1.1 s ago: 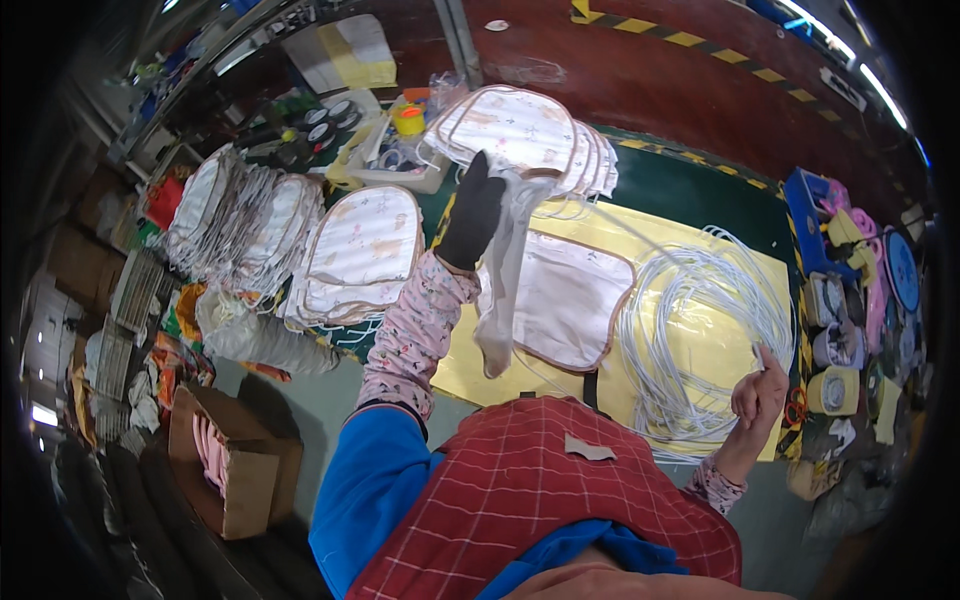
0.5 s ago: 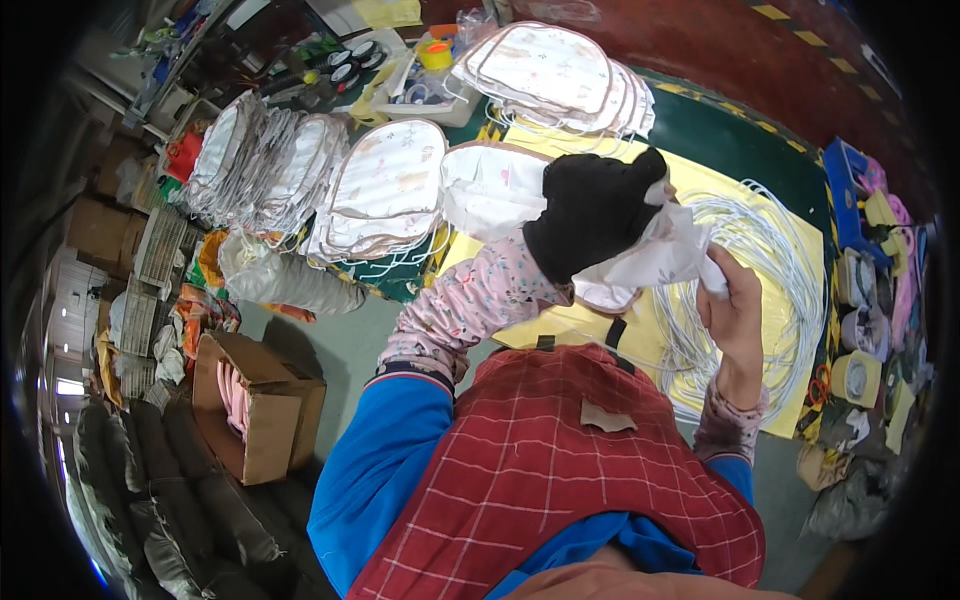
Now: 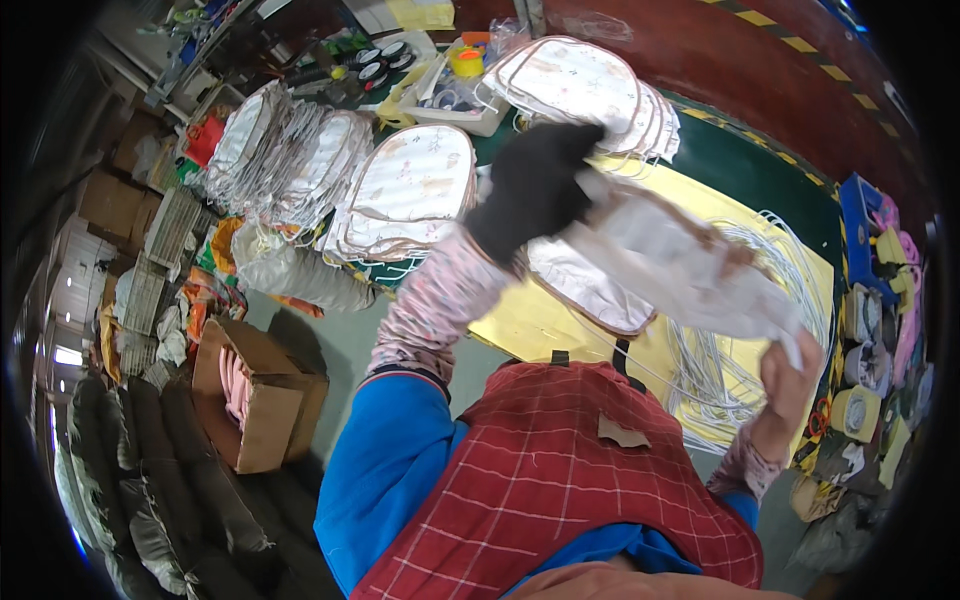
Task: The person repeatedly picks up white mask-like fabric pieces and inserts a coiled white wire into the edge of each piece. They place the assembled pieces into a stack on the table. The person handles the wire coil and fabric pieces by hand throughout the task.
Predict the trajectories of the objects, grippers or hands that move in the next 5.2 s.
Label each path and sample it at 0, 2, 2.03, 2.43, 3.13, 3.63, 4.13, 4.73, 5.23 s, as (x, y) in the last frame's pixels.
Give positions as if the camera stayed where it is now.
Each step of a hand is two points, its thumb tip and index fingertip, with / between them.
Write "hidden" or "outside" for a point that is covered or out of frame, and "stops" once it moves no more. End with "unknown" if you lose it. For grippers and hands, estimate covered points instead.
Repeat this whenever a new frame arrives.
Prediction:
white fabric piece with brown trim: (675, 270) (569, 80) stops
white fabric piece with brown trim: (588, 294) (588, 294) (588, 294) (588, 294) (602, 294) (612, 217) (575, 203) (583, 210) (667, 243)
single white wire: hidden (837, 399) (843, 389) (824, 327) (789, 286) (780, 240) (776, 229) (771, 246) (733, 374)
left hand: (617, 183)/(612, 149) (638, 346)/(647, 322) (650, 361)/(662, 336) (654, 369)/(668, 361) (658, 248)/(659, 242) (610, 152)/(613, 154) (572, 119)/(574, 104) (567, 127)/(581, 115) (633, 170)/(631, 140)
right hand: (757, 333)/(755, 306) (806, 441)/(803, 432) (812, 432)/(809, 419) (835, 321)/(825, 289) (797, 355)/(799, 336) (816, 374)/(813, 344) (832, 367)/(830, 329) (812, 358)/(806, 319) (773, 310)/(772, 307)

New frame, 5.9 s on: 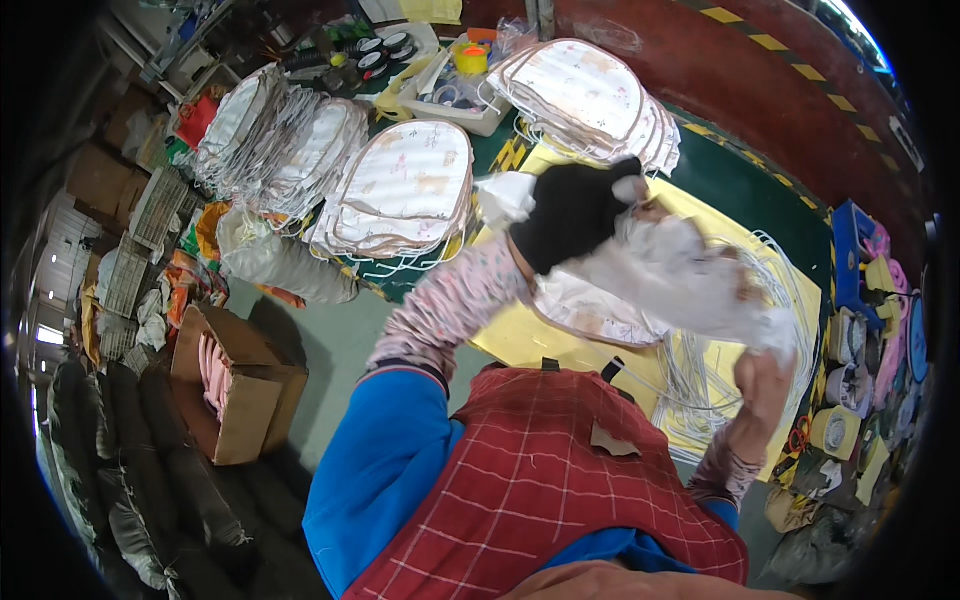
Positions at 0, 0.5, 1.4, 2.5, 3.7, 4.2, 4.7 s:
white fabric piece with brown trim: (660, 273) (645, 294) (610, 93) (572, 76) stops
white fabric piece with brown trim: (590, 312) (590, 312) (590, 312) (590, 312) (590, 312) (665, 248) (672, 214)
single white wire: hidden hidden hidden (754, 372) (829, 266) (774, 310) (776, 278)
left hand: (636, 192)/(631, 178) (541, 245)/(566, 217) (718, 202)/(728, 190) (661, 395)/(674, 387) (612, 355)/(615, 358) (644, 231)/(644, 226) (636, 164)/(649, 159)
right hand: (756, 350)/(754, 343) (765, 282)/(750, 292) (743, 459)/(741, 455) (816, 336)/(815, 311) (845, 338)/(836, 318) (788, 362)/(787, 347) (795, 387)/(794, 364)

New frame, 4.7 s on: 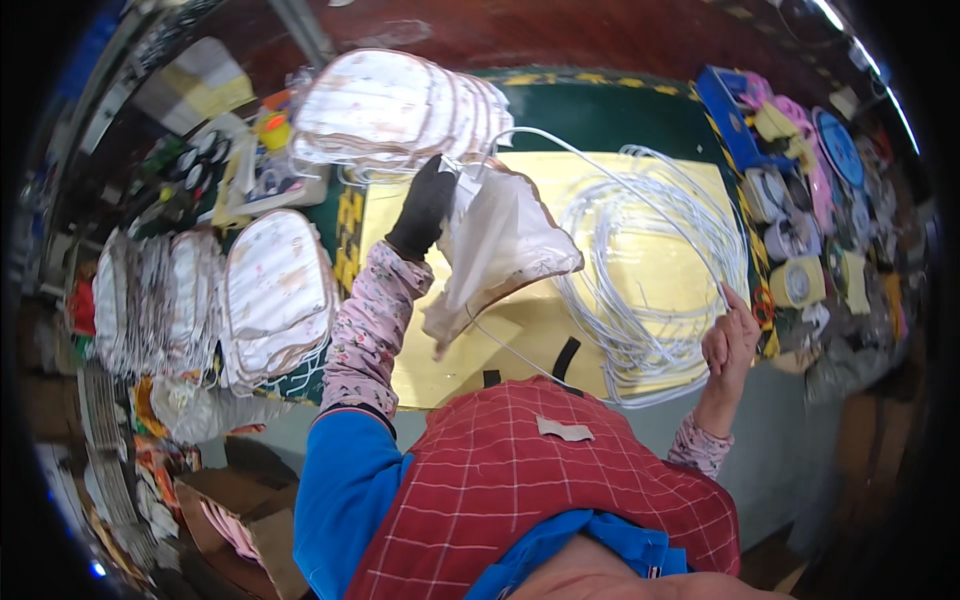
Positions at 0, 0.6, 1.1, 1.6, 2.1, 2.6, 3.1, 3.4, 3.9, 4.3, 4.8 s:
white fabric piece with brown trim: (495, 247) (396, 275) (505, 296) (508, 296) (502, 297) (317, 222) (354, 90) (375, 99) (407, 105) (437, 114) (433, 137)
stack of wired fabric pieces: (398, 112) (398, 112) (398, 112) (398, 112) (398, 112) (398, 112) (398, 112) (398, 116) (427, 129) (456, 130) (453, 152)
single white wire: (660, 210) (630, 308) (530, 415) (597, 391) (566, 381) hidden hidden hidden hidden hidden hidden
left hand: (452, 177)/(466, 161) (590, 293)/(594, 266) (390, 250)/(374, 213) (462, 262)/(453, 232) (380, 328)/(383, 301) (285, 297)/(282, 282) (405, 125)/(391, 107) (334, 121)/(309, 116) (369, 143)/(344, 142) (401, 135)/(372, 141) (382, 165)/(374, 165)
right hand: (731, 310)/(719, 285) (623, 307)/(597, 275) (639, 308)/(610, 283) (604, 310)/(578, 288) (610, 231)/(590, 254) (556, 305)/(543, 305) (505, 235)/(497, 240) (543, 161)/(544, 164) (519, 117)/(519, 132) (537, 119)/(537, 133) (548, 158)/(550, 159)

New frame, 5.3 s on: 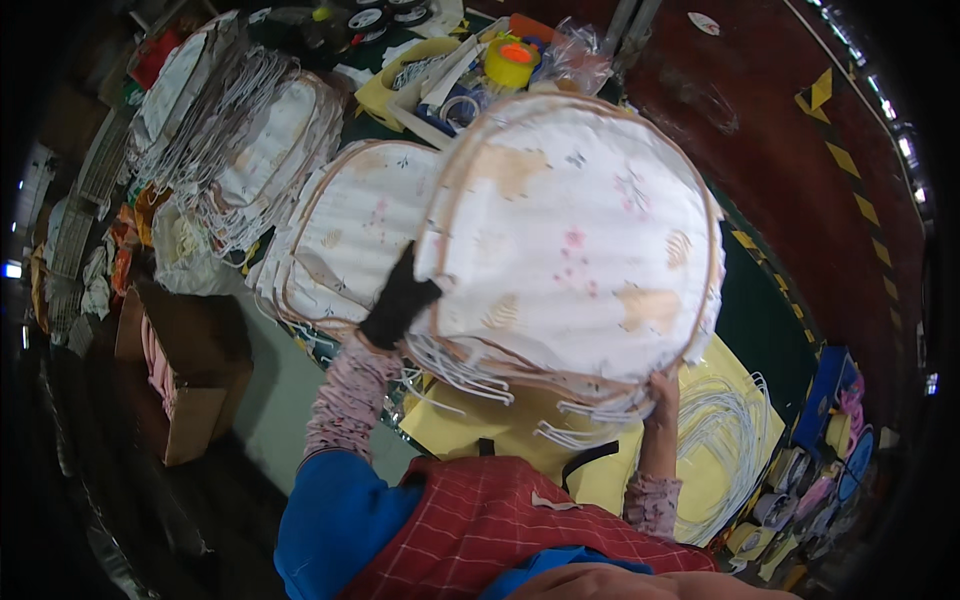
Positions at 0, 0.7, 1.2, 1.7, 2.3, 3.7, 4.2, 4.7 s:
white fabric piece with brown trim: (573, 240) (477, 47) hidden hidden hidden hidden hidden hidden
stack of wired fabric pieces: (570, 255) (489, 73) stops
bundle of coiled white wires: (720, 450) (720, 450) (720, 450) (720, 450) (679, 467) (705, 516) (705, 511) (717, 518)
left hand: (450, 281)/(438, 239) (459, 253)/(466, 232) (529, 450)/(540, 440) (582, 548)/(595, 540) (588, 533)/(601, 523) (602, 496)/(618, 491) (679, 495)/(681, 483) (661, 510)/(658, 497)
right hand: (653, 375)/(657, 347) (583, 208)/(590, 193) (547, 494)/(542, 482) (622, 557)/(623, 549) (674, 528)/(679, 534) (756, 590)/(761, 575) (756, 593)/(763, 578) outside/(767, 594)

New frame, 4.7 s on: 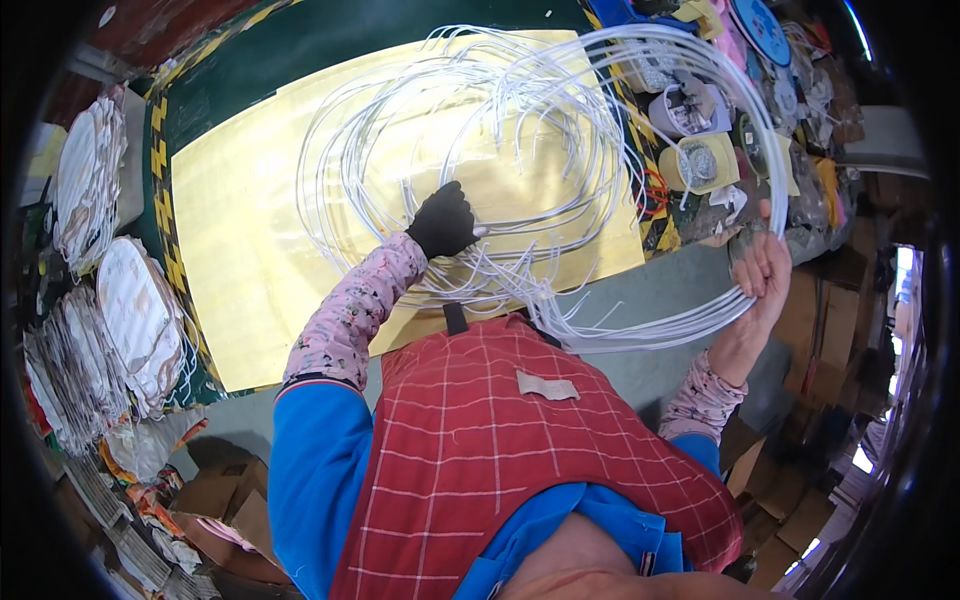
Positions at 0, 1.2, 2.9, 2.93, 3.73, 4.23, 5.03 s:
bundle of coiled white wires: (502, 180) (477, 156) (455, 169) (457, 170) (461, 164) (462, 164) (441, 190)
left hand: (481, 234)/(459, 226) (491, 223)/(475, 222) (276, 188)/(297, 188) (269, 188)/(292, 185) (363, 154)/(347, 152) (355, 152)/(352, 163) (316, 196)/(335, 199)
right hand: (775, 234)/(762, 203) (688, 117)/(682, 87) (312, 232)/(313, 200) (319, 230)/(319, 197) (357, 174)/(362, 157) (350, 165)/(346, 159) (531, 156)/(537, 147)

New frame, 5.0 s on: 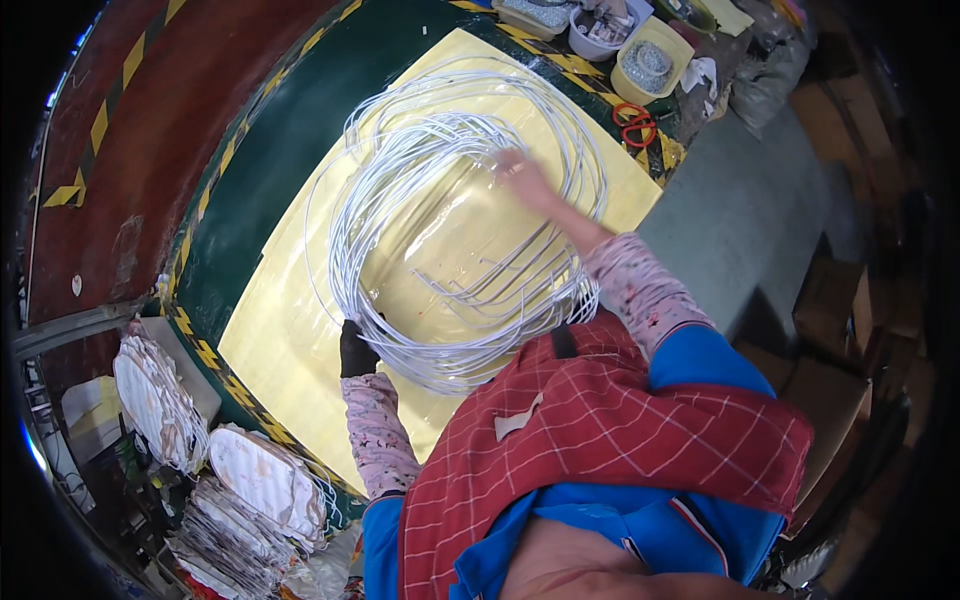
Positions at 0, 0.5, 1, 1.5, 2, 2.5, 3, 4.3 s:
bundle of coiled white wires: (450, 240) (442, 237) (425, 268) (431, 247) (433, 248) (390, 259) (527, 201) (473, 236)
left hand: (350, 320)/(367, 311) (346, 327)/(367, 315) (351, 349)/(364, 332) (364, 300)/(383, 285) (373, 313)/(395, 297) (301, 287)/(331, 222) (512, 284)/(502, 232) (561, 309)/(557, 231)
right hand: (494, 173)/(495, 160) (550, 149)/(557, 135) (658, 13)/(657, 1) (384, 294)/(373, 232) (414, 313)/(409, 298) (354, 282)/(325, 250) (536, 101)/(448, 107) (494, 174)/(401, 167)

